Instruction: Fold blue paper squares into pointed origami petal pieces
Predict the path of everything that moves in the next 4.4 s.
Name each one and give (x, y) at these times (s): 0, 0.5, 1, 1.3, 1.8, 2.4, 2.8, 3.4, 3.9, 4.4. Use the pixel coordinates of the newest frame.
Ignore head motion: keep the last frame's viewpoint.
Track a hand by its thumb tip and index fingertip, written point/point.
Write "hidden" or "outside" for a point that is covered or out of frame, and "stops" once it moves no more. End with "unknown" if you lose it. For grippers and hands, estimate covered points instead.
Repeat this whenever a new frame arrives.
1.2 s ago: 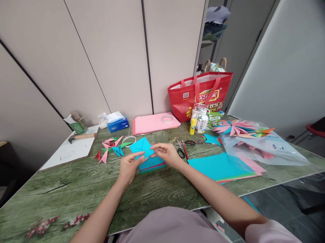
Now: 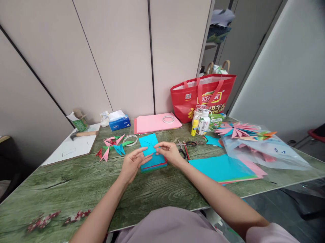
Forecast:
folded blue origami paper: (149, 144) (148, 145) (149, 146) (148, 150) (148, 153) (149, 153) (149, 153) (149, 153) (147, 153) (154, 158)
left hand: (146, 155)/(148, 149) (148, 158)/(148, 151) (146, 156)/(145, 148) (144, 153)/(143, 143) (147, 156)/(146, 151) (148, 156)/(145, 150) (147, 156)/(145, 149) (149, 156)/(147, 152) (145, 153)/(142, 146) (151, 158)/(151, 155)
right hand: (156, 150)/(155, 148) (155, 151)/(154, 149) (156, 151)/(154, 150) (157, 153)/(153, 153) (154, 155)/(152, 151) (153, 154)/(152, 151) (154, 154)/(152, 150) (153, 156)/(151, 151) (154, 154)/(153, 149) (155, 150)/(154, 145)

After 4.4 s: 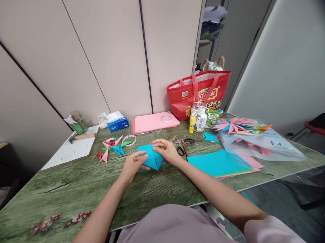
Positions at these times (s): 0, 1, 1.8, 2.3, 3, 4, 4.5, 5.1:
folded blue origami paper: (153, 157) (153, 159) (143, 149) (145, 152) (146, 149) (149, 149) stops
left hand: (149, 157)/(150, 154) (150, 160)/(153, 153) (142, 153)/(142, 146) (143, 155)/(143, 147) (146, 157)/(147, 147) (146, 156)/(145, 150) stops
right hand: (153, 149)/(153, 144) (153, 150)/(150, 143) (150, 160)/(148, 157) (149, 164)/(144, 158) (150, 156)/(149, 155) (151, 154)/(150, 151) stops

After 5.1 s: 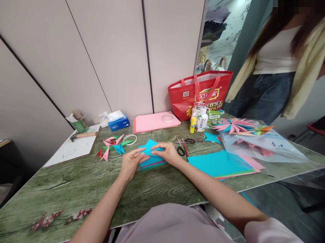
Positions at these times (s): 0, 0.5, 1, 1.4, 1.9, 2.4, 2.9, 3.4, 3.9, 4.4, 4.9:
folded blue origami paper: (150, 148) (149, 149) (148, 150) (149, 150) (149, 151) (151, 149) (150, 149) (149, 147) (151, 154) (153, 156) (152, 159)
left hand: (146, 154)/(146, 149) (148, 157)/(148, 150) (148, 157)/(147, 150) (148, 157)/(148, 150) (148, 156)/(148, 151) (148, 156)/(148, 150) (147, 156)/(147, 149) (143, 153)/(143, 147) (149, 158)/(143, 144) (149, 155)/(150, 159) (149, 155)/(148, 160)
right hand: (152, 153)/(151, 150) (151, 157)/(150, 153) (151, 158)/(150, 153) (151, 158)/(150, 153) (151, 158)/(150, 150) (149, 158)/(152, 142) (153, 160)/(150, 143) (159, 155)/(152, 143) (154, 152)/(153, 143) (153, 153)/(151, 147) (152, 154)/(152, 153)

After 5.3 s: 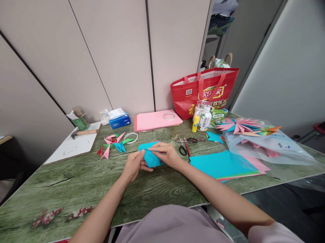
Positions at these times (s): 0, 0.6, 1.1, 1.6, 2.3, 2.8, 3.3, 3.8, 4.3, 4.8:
folded blue origami paper: (152, 158) (147, 166) (149, 166) (149, 163) (149, 163) (152, 162) (153, 163) (148, 156) (148, 158) (151, 163)
left hand: (147, 151)/(150, 157) (150, 153)/(154, 161) (152, 156)/(157, 161) (157, 164)/(157, 163) (157, 163)/(156, 164) (154, 159)/(158, 164) (158, 163)/(159, 165) (156, 161)/(155, 160) (156, 163)/(156, 167) (157, 165)/(160, 170)
right hand: (153, 153)/(148, 150) (150, 163)/(147, 152) (151, 158)/(150, 153) (152, 153)/(151, 154) (152, 155)/(150, 153) (153, 153)/(153, 150) (150, 153)/(153, 152) (153, 157)/(150, 152) (152, 160)/(152, 154) (151, 153)/(152, 155)

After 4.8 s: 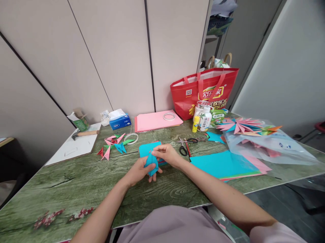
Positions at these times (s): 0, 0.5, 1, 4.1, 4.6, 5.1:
folded blue origami paper: (151, 163) (153, 164) (152, 164) (145, 157) (146, 158) (143, 156)
left hand: (158, 165)/(161, 170) (154, 159)/(159, 167) (158, 165)/(160, 165) (149, 155)/(150, 148) (147, 152)/(150, 147) (145, 153)/(146, 145)

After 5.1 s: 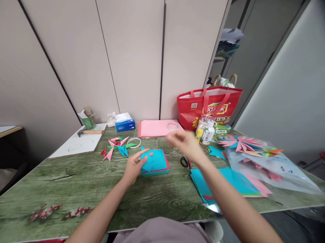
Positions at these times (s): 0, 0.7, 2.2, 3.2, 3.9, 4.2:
folded blue origami paper: (146, 161) (149, 164) (152, 162) (156, 168) (157, 168) (150, 157)
left hand: (149, 158)/(150, 150) (152, 159)/(151, 151) (157, 163)/(154, 168) (160, 168)/(158, 171) (160, 168)/(157, 171) (152, 158)/(152, 161)

